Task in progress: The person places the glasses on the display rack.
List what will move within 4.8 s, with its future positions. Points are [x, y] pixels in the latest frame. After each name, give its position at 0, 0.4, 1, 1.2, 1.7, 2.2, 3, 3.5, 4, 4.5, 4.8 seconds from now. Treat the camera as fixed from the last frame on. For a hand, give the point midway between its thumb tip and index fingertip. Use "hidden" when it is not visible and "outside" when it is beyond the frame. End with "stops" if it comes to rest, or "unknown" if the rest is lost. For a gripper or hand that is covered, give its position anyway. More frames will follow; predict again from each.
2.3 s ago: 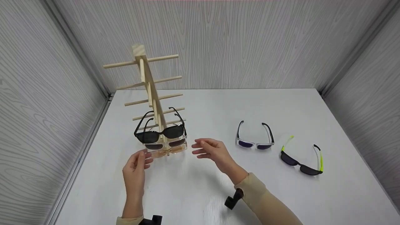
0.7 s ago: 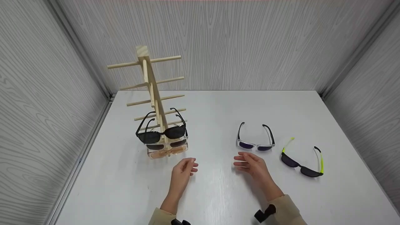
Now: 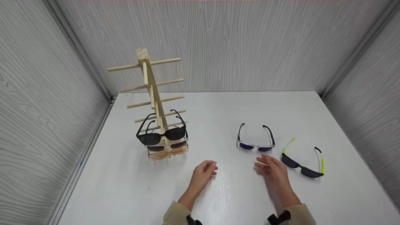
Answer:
clear-framed sunglasses with purple lenses and black arms: [256, 147] [256, 147] [256, 147] [256, 147] [256, 147] [256, 147] [254, 147] [251, 149] [248, 148] [247, 147] [245, 148]
left hand: [213, 160] [219, 159] [226, 152] [229, 151] [233, 145] [237, 141] [237, 138] [232, 140] [231, 139] [228, 140] [226, 142]
right hand: [261, 153] [269, 151] [270, 150] [270, 149] [272, 146] [272, 144] [270, 142] [266, 145] [263, 144] [261, 143] [259, 143]

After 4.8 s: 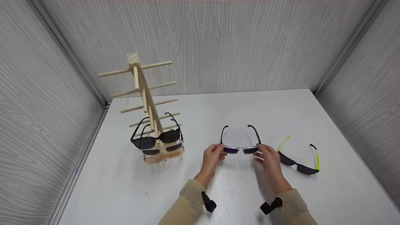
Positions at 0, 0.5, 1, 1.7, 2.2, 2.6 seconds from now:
clear-framed sunglasses with purple lenses and black arms: [241, 148] [235, 151] [232, 151] [230, 146] [226, 140] [222, 134]
left hand: [221, 142] [215, 145] [211, 145] [206, 141] [202, 136] [195, 134]
right hand: [255, 142] [250, 143] [247, 142] [243, 134] [240, 127] [234, 121]

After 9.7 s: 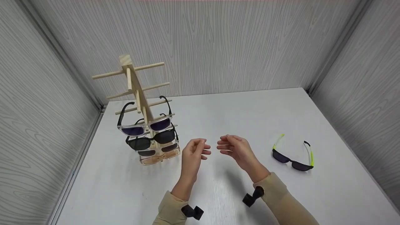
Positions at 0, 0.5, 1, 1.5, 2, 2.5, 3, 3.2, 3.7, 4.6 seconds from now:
left hand: [202, 137] [215, 140] [231, 145] [244, 146] [252, 148] [266, 146] [272, 147] [272, 147] [274, 148] [268, 147]
right hand: [220, 134] [234, 140] [249, 144] [266, 146] [284, 148] [305, 150] [316, 155] [315, 158] [311, 159] [304, 157]

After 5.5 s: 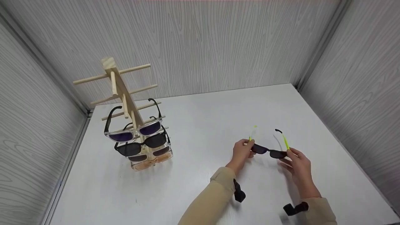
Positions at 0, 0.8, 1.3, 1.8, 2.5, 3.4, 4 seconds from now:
black sunglasses with neon yellow arms: [269, 150] [255, 149] [248, 148] [242, 148] [234, 149] [222, 146] [215, 136]
left hand: [251, 139] [237, 138] [228, 137] [222, 138] [212, 142] [196, 142] [187, 132]
right hand: [286, 146] [268, 144] [262, 141] [256, 140] [248, 138] [235, 131] [228, 120]

